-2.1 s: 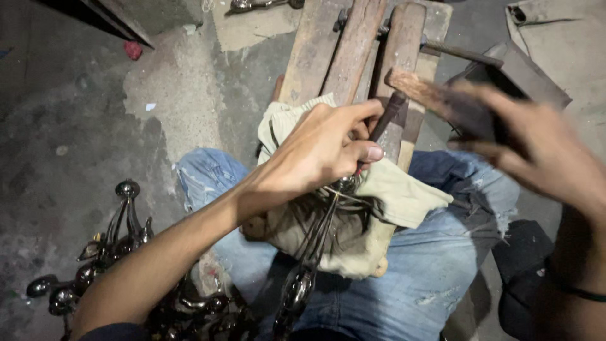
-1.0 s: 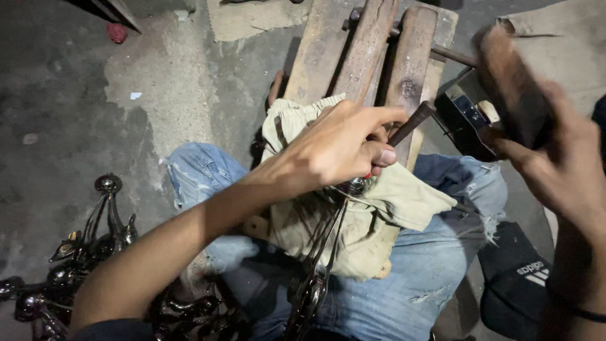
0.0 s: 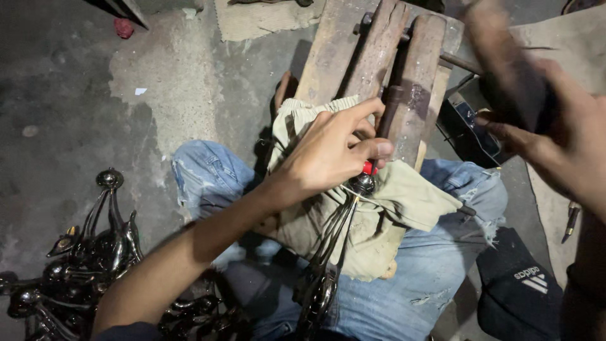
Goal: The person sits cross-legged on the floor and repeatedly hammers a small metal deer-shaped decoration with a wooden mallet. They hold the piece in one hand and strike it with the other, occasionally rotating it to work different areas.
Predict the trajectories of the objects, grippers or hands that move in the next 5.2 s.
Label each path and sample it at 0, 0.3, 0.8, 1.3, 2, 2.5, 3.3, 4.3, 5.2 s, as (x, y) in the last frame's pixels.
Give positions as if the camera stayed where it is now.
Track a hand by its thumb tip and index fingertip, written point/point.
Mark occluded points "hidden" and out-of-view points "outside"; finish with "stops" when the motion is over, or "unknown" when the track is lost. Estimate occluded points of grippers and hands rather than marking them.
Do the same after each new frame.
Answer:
wooden mallet stick: (511, 68) (467, 88) (514, 73) (469, 99) (496, 63) (464, 38) (500, 56) (386, 23) (436, 16)
dark metal chisel: (386, 121) (387, 127) (400, 128) (396, 127) (375, 126) (365, 122) (384, 124) (356, 122) (352, 125)
left hand: (388, 142)/(386, 113) (389, 145)/(391, 118) (394, 144)/(403, 108) (389, 146)/(398, 109) (371, 146)/(374, 129) (373, 137)/(365, 121) (377, 136)/(386, 109) (362, 140)/(360, 134) (360, 139)/(358, 136)
right hand: (496, 130)/(508, 70) (487, 136)/(457, 72) (491, 129)/(513, 68) (479, 148)/(460, 86) (485, 104)/(460, 59) (466, 91)/(460, 38) (463, 112)/(488, 52) (421, 67)/outside (423, 51)/(436, 14)

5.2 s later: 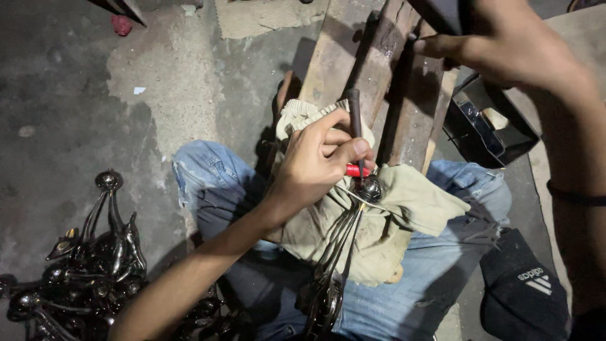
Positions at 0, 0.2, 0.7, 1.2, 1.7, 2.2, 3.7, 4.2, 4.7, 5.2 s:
wooden mallet stick: (445, 13) (460, 16) (405, 40) (443, 59) (550, 276) outside (397, 290) (533, 265) (515, 265) (524, 240)
dark metal chisel: (357, 128) (358, 125) (362, 125) (340, 120) (232, 182) (241, 244) (216, 259) (235, 185) (395, 162) (439, 192)
shiny metal deer figurine: (324, 289) (324, 289) (324, 289) (324, 289) (324, 289) (335, 323) (332, 288) (339, 294) stops
left hand: (365, 143)/(363, 140) (365, 140)/(363, 136) (367, 139)/(366, 135) (352, 136)/(353, 130) (237, 200)/(246, 181) (266, 257)/(254, 251) (252, 261)/(250, 260) (277, 215)/(259, 189) (400, 196)/(406, 160) (413, 201)/(452, 183)
right hand: (431, 50)/(445, 11) (434, 50)/outside (436, 86)/(425, 14) (444, 116)/(452, 44) (472, 286)/(485, 263) outside (384, 315)/(391, 277) (479, 250)/(503, 245) (462, 254)/(479, 251) (470, 253)/(491, 241)

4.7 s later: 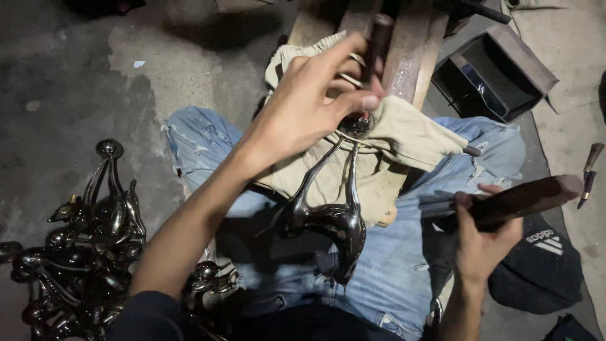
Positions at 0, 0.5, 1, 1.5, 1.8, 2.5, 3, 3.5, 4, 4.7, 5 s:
wooden mallet stick: (516, 203) (522, 166) (538, 167) (535, 191) (481, 159) (538, 185) (543, 165) (550, 155) (551, 103) outside (437, 83)
dark metal chisel: (374, 59) (425, 102) (433, 110) (431, 127) (434, 128) (435, 115) (436, 111) (439, 106) (427, 90) (376, 106) (374, 107)
left hand: (381, 96)/(386, 58) (400, 118)/(437, 87) (380, 112)/(444, 88) (394, 122)/(448, 107) (396, 127)/(444, 114) (405, 125)/(458, 101) (397, 116)/(440, 93) (410, 113)/(451, 83) (384, 107)/(434, 73) (376, 118)/(386, 99) (378, 124)/(378, 107)
right hand: (460, 199)/(479, 194) (466, 188)/(489, 173) (486, 170)/(530, 132) (491, 179)/(575, 164) (456, 190)/(509, 163) (482, 188)/(531, 176) (474, 181)/(547, 140) (480, 175)/(547, 133) (507, 136)/(593, 60) (522, 103)/(528, 41) (491, 119)/(486, 52)

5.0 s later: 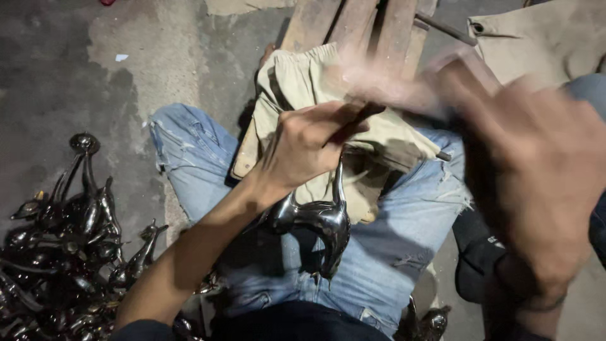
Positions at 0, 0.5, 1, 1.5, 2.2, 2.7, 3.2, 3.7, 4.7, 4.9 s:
wooden mallet stick: (417, 95) (489, 183) (539, 178) (525, 167) (496, 145) (515, 103) (527, 81) (528, 83) (461, 84) (463, 96)
dark metal chisel: (360, 114) (368, 93) (398, 99) (400, 121) (401, 88) (405, 97) (393, 90) (368, 94) (378, 103) (381, 107)
left hand: (363, 129)/(363, 114) (363, 109)/(379, 80) (368, 111)/(405, 89) (355, 113)/(410, 109) (378, 105)/(406, 71) (383, 107)/(417, 82) (377, 107)/(397, 82) (341, 100)/(369, 82) (367, 123)/(380, 95) (363, 117)/(382, 100)
right hand: (459, 128)/(457, 72) (433, 196)/(456, 190) (492, 171)/(539, 154) (462, 185)/(514, 155) (433, 177)/(466, 162) (480, 139)/(532, 113) (481, 127)/(508, 71) (491, 116)/(499, 69) (493, 138)/(495, 106) (492, 157)/(508, 120)

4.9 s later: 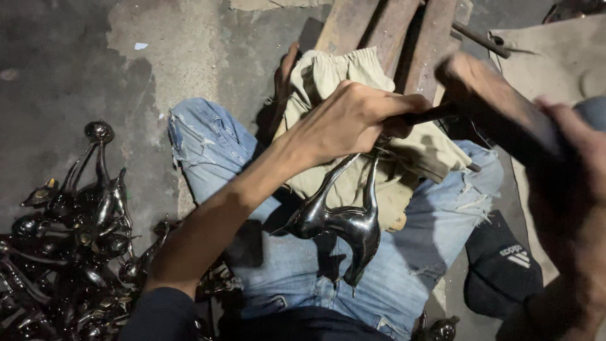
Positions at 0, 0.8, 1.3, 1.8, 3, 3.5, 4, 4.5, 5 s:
wooden mallet stick: (507, 112) (587, 168) (582, 96) (597, 53) (439, 71) (459, 100) (470, 127) (516, 155) (514, 98)
dark metal chisel: (421, 117) (397, 77) (419, 83) (423, 93) (389, 106) (391, 112) (384, 125) (380, 109) (382, 87)
left hand: (400, 126)/(423, 110) (398, 93)/(414, 74) (400, 96)/(422, 75) (403, 101)/(425, 78) (381, 120)/(387, 104) (387, 136)/(388, 122) (390, 136)/(400, 120) (385, 118)/(399, 101) (378, 103)/(387, 87)
right hand: (532, 175)/(555, 139) (515, 186)/(559, 178) (503, 149)/(546, 112) (512, 108)/(544, 50) (496, 107)/(502, 52) (505, 141)/(512, 102) (527, 174)/(520, 103) (507, 186)/(543, 145) (481, 147)/(517, 112)

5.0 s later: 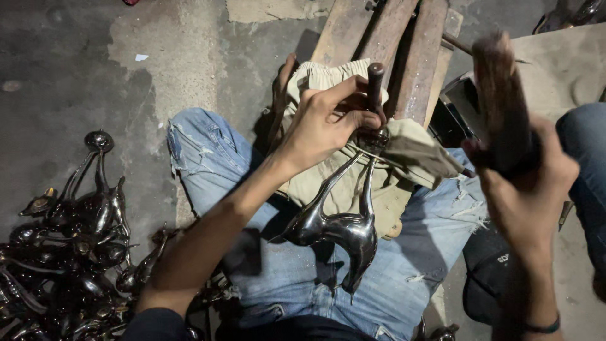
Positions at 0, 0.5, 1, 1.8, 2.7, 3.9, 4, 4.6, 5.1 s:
wooden mallet stick: (504, 106) (452, 87) (526, 72) (537, 83) (548, 77) (549, 69) (491, 82) (533, 28) (503, 41)
dark metal chisel: (376, 97) (375, 113) (398, 89) (429, 99) (417, 83) (419, 88) (420, 90) (406, 85) (391, 82)
left hand: (372, 112)/(380, 96) (355, 123)/(372, 115) (400, 114)/(404, 80) (420, 119)/(436, 86) (403, 110)/(410, 82) (408, 106)/(419, 72) (408, 106)/(421, 71) (397, 103)/(402, 76) (387, 102)/(387, 71)
right hand: (473, 154)/(507, 119) (493, 126)/(519, 69) (497, 129)/(530, 77) (488, 130)/(522, 92) (510, 120)/(500, 111) (501, 115)/(498, 96) (498, 118)/(507, 83) (496, 93)/(485, 73) (489, 82)/(472, 57)

